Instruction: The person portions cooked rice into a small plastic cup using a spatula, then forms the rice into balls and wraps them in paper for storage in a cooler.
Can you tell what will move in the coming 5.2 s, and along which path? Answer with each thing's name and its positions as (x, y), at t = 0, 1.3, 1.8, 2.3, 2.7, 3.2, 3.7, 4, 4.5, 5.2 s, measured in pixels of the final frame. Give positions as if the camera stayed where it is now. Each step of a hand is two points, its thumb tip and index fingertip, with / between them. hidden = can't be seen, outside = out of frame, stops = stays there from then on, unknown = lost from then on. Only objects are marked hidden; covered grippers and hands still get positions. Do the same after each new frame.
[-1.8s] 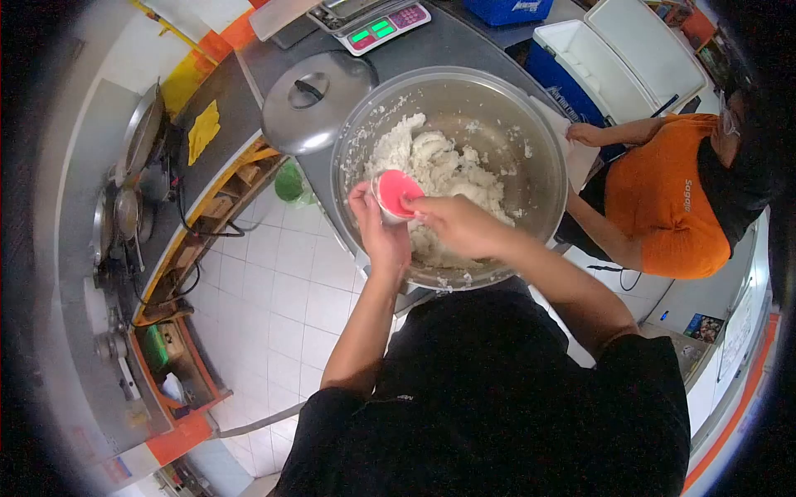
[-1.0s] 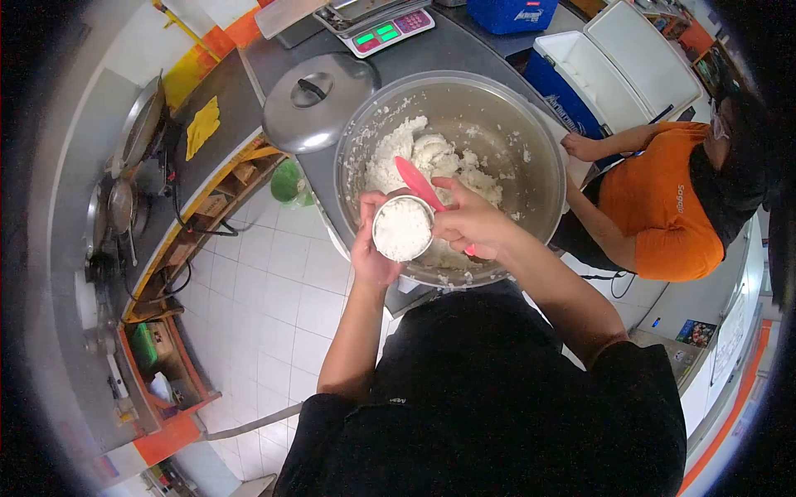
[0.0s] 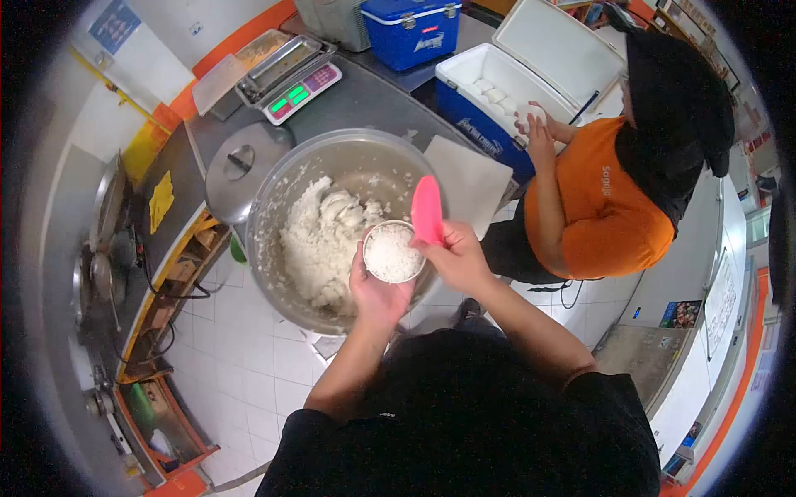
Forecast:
pink rice spatula: (428, 219) (552, 215) (485, 247) (348, 246) (332, 282) (332, 272) (302, 211) (299, 255) (296, 225) (324, 302)
small white plastic cup: (393, 252) (470, 132) (259, 262) (250, 276) (254, 275) (253, 272) (289, 251) (280, 254) (237, 266) (242, 270)
left hand: (359, 244)/(383, 226) (487, 139)/(462, 117) (273, 257)/(251, 247) (259, 279)/(238, 265) (267, 275)/(244, 265) (251, 270)/(248, 257) (268, 251)/(284, 232) (262, 248)/(268, 238) (218, 275)/(225, 259) (223, 275)/(226, 260)
right hand: (418, 243)/(410, 243) (534, 245)/(518, 223) (483, 273)/(472, 250) (367, 252)/(368, 245) (348, 287)/(349, 281) (341, 276)/(350, 275) (323, 222)/(324, 220) (313, 268)/(316, 264) (313, 229)/(320, 227) (344, 297)/(348, 292)

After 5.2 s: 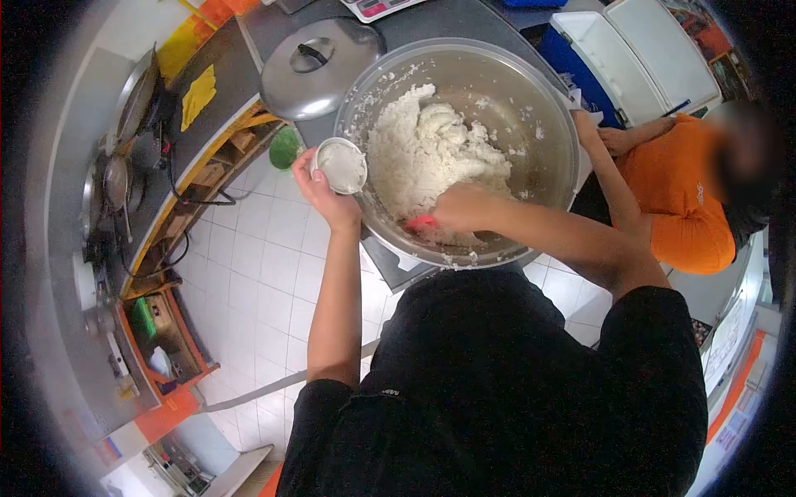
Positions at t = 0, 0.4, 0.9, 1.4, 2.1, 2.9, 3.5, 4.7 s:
pink rice spatula: (423, 224) (494, 225) (423, 173) (421, 179) (552, 175) (591, 267) (600, 260) (387, 155)
small white plastic cup: (338, 166) (340, 165) (407, 178) (404, 179) (456, 162) (578, 180) (577, 138) (343, 152)
left hand: (312, 170)/(313, 152) (318, 165)/(318, 151) (377, 170)/(382, 155) (372, 168)/(386, 156) (411, 148)/(440, 130) (575, 166)/(565, 164) (589, 136)/(570, 127) (364, 155)/(334, 134)
right hand: (450, 221)/(452, 217) (513, 224)/(513, 221) (449, 213)/(444, 181) (439, 219)/(421, 193) (569, 203)/(555, 186) (594, 282)/(599, 261) (604, 274)/(607, 254) (403, 162)/(406, 162)

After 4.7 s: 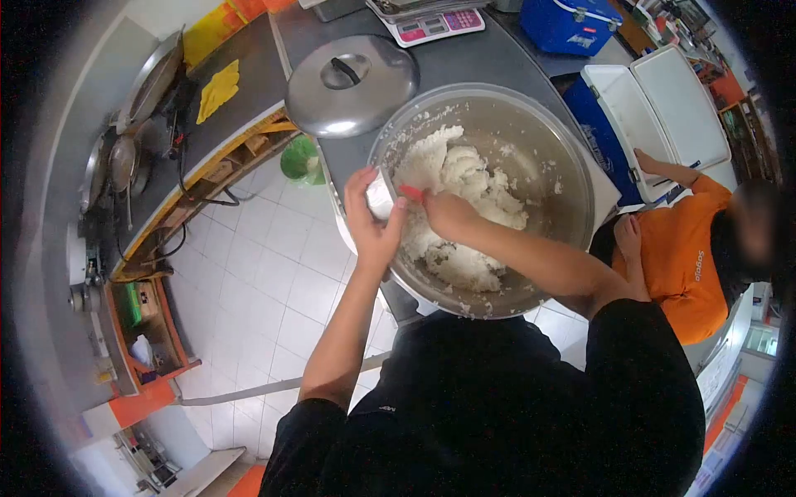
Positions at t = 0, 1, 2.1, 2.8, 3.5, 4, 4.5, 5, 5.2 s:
pink rice spatula: (413, 194) (501, 213) (412, 166) (476, 267) (460, 233) (467, 224) (415, 164) (413, 236) (452, 273)
small white plastic cup: (379, 194) (449, 234) (369, 206) (345, 207) (440, 237) (438, 230) (357, 203) stops
left hand: (399, 200)/(373, 174) (417, 208)/(444, 205) (364, 207)/(346, 189) (313, 209)/(327, 184) (398, 219)/(430, 207) (405, 219)/(420, 201) (358, 201)/(334, 188) (369, 199)/(340, 185) (368, 200)/(340, 185)
right hand: (429, 204)/(430, 203) (517, 236)/(496, 216) (418, 182)/(417, 176) (493, 272)/(497, 277) (490, 251)/(476, 226) (490, 242)/(492, 255) (422, 172)/(425, 173) (433, 248)/(433, 247) (466, 276)/(468, 272)

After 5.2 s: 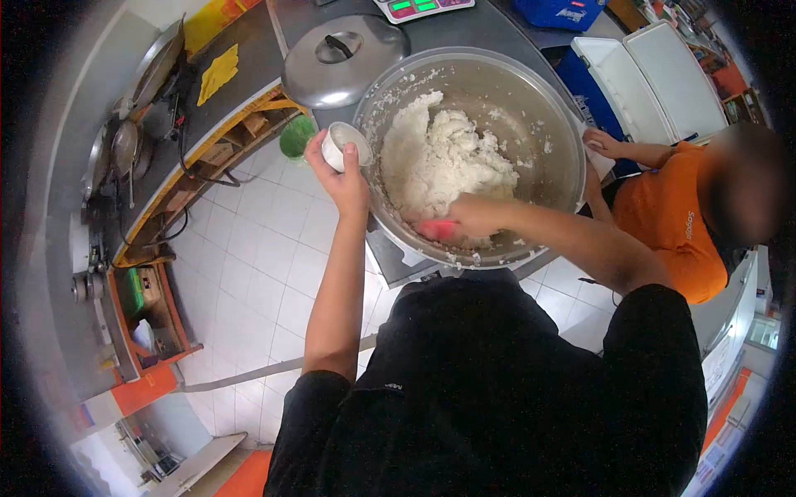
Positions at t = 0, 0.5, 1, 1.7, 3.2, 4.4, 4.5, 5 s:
pink rice spatula: (440, 227) (470, 176) (527, 175) (604, 280) (456, 220) (451, 138) (430, 161) (434, 136)
small white plastic cup: (345, 147) (429, 182) (482, 179) (589, 185) (395, 184) (413, 158) (421, 163) (375, 166)
left hand: (350, 145)/(324, 133) (389, 164)/(418, 156) (448, 152)/(471, 147) (600, 179)/(588, 174) (418, 185)/(388, 163) (389, 140)/(422, 132) (391, 142)/(417, 133) (350, 162)/(351, 143)
right hand: (454, 230)/(457, 227) (485, 208)/(477, 176) (544, 210)/(545, 166) (607, 298)/(606, 284) (469, 232)/(452, 226) (481, 163)/(470, 129) (460, 178)/(451, 150) (450, 148)/(458, 155)

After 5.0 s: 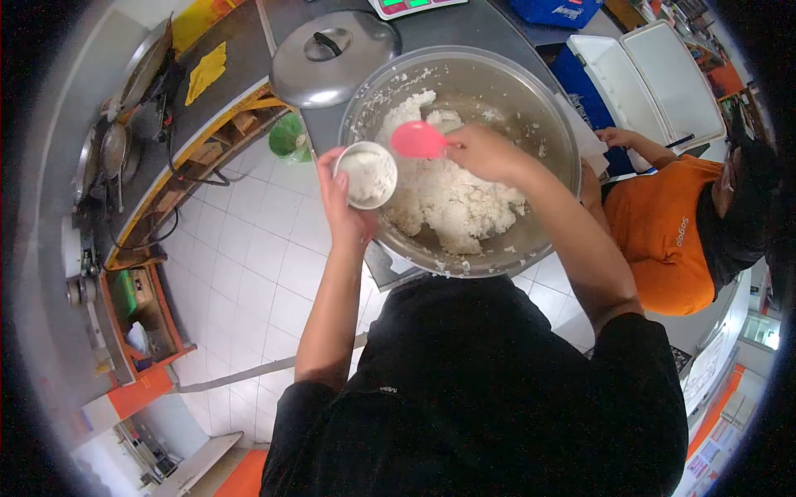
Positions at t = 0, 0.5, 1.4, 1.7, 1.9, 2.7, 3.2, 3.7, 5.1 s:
pink rice spatula: (425, 142) (414, 194) (466, 159) (434, 180) (471, 160) (459, 152) (586, 237) (584, 253) (393, 154)
small white plastic cup: (364, 175) (351, 184) (414, 179) (422, 176) (419, 175) (434, 175) (616, 191) hidden (358, 178)
left hand: (338, 172)/(339, 151) (345, 187)/(324, 166) (382, 148)/(416, 147) (390, 140)/(429, 146) (382, 146)/(422, 144) (404, 154)/(422, 146) (600, 167)/(617, 172) (590, 157)/(583, 137) (369, 183)/(333, 163)
right hand: (442, 155)/(451, 161) (442, 199)/(437, 196) (480, 181)/(468, 166) (468, 224)/(454, 182) (503, 190)/(492, 150) (467, 192)/(454, 180) (588, 257)/(582, 247) (588, 268)/(580, 258) (409, 166)/(404, 165)

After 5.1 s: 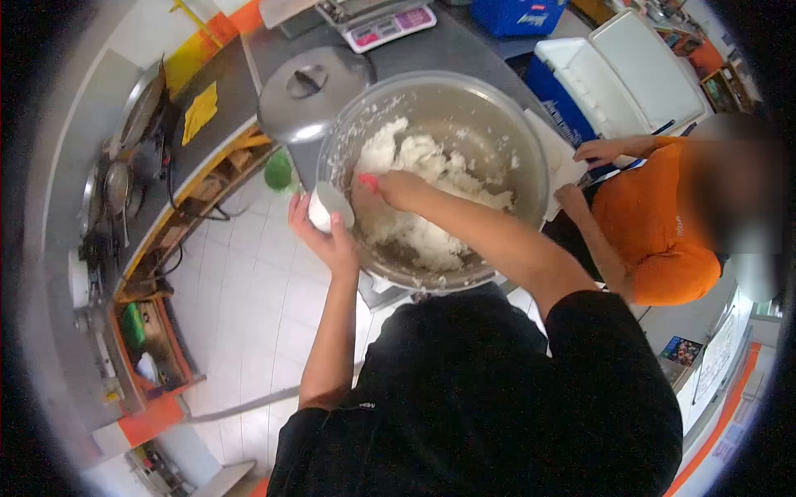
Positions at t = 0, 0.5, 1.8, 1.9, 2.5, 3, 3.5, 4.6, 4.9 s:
pink rice spatula: (369, 183) (376, 211) (411, 183) (425, 159) (384, 190) (361, 199) (426, 257) (420, 204) (416, 205)
small white plastic cup: (330, 209) (329, 206) (405, 197) (397, 194) (371, 194) (308, 201) (308, 200) (402, 212) (395, 210)
left hand: (339, 212)/(307, 197) (335, 211)/(306, 194) (379, 182)/(408, 171) (373, 186)/(402, 169) (342, 187)/(350, 176) (296, 208)/(286, 199) (299, 202)/(286, 195) (367, 187)/(399, 187) (355, 189)/(380, 180)
right hand: (384, 192)/(381, 192) (388, 225)/(383, 221) (453, 193)/(448, 188) (457, 179)/(458, 176) (402, 206)/(414, 210) (378, 216)/(381, 216) (442, 251)/(440, 253) (456, 224)/(439, 190) (431, 237)/(416, 213)

